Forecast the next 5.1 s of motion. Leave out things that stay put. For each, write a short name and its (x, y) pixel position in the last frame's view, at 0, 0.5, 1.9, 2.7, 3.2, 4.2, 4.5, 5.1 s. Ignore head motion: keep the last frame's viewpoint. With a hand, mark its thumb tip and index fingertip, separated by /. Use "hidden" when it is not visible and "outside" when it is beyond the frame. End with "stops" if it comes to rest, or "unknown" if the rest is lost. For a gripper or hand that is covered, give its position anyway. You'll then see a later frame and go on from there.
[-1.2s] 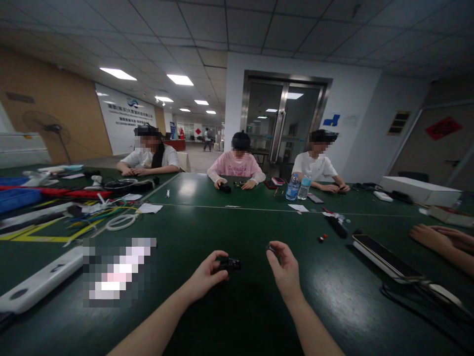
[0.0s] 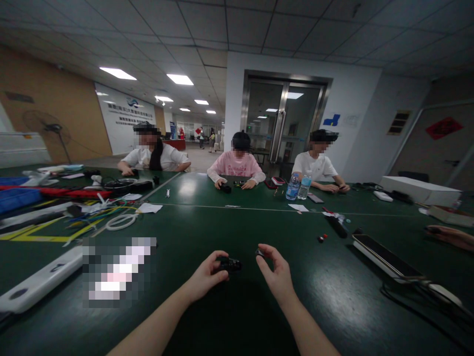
tiny dark metallic component: (260, 253) (249, 257) (232, 267) stops
right hand: (258, 257)/(258, 246) (249, 263)/(248, 252) (236, 275)/(232, 265) (237, 277)/(234, 260) unknown

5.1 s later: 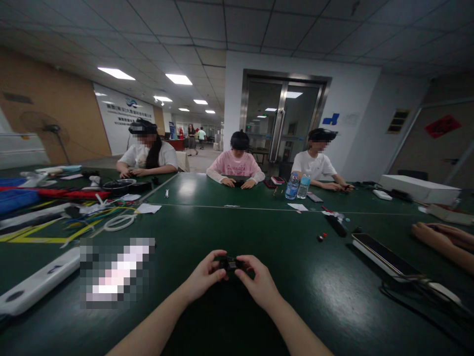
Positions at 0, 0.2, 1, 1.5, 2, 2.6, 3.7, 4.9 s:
tiny dark metallic component: (233, 265) (232, 265) (233, 263) (233, 265) (232, 265) (242, 259) (265, 248) (250, 256)
right hand: (238, 271)/(236, 259) (238, 271)/(236, 259) (240, 271)/(236, 261) (239, 273)/(235, 260) (235, 275)/(232, 265) (246, 264)/(242, 257) (262, 252)/(264, 241) (250, 262)/(248, 252)

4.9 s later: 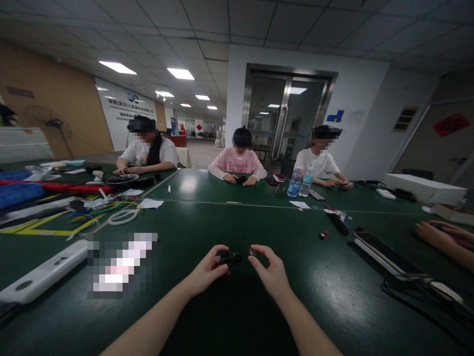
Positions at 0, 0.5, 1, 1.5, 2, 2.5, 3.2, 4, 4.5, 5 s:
tiny dark metallic component: (252, 252) (238, 258) (235, 261) stops
right hand: (252, 257)/(250, 248) (239, 265)/(237, 256) (238, 267)/(235, 259) (236, 271)/(232, 263) (238, 267)/(232, 260) (238, 269)/(235, 255) stops

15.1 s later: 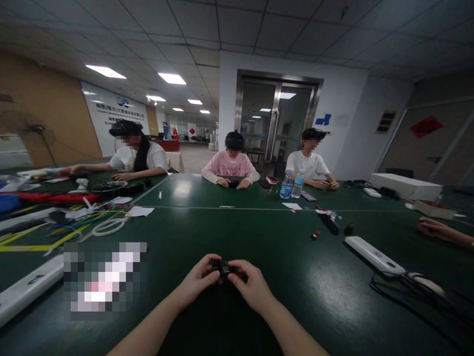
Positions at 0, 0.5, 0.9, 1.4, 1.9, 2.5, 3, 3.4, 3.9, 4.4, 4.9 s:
tiny dark metallic component: (225, 269) (226, 270) (225, 268) (226, 269) (226, 272) (226, 271) (227, 271) (230, 264) (239, 259) (253, 249) (255, 249)
right hand: (231, 277)/(227, 266) (231, 277)/(227, 266) (230, 278)/(227, 263) (230, 276)/(226, 265) (228, 279)/(225, 269) (229, 279)/(225, 269) (229, 279)/(226, 270) (234, 271)/(230, 264) (242, 263)/(240, 253) (254, 255)/(251, 244) (256, 254)/(254, 243)

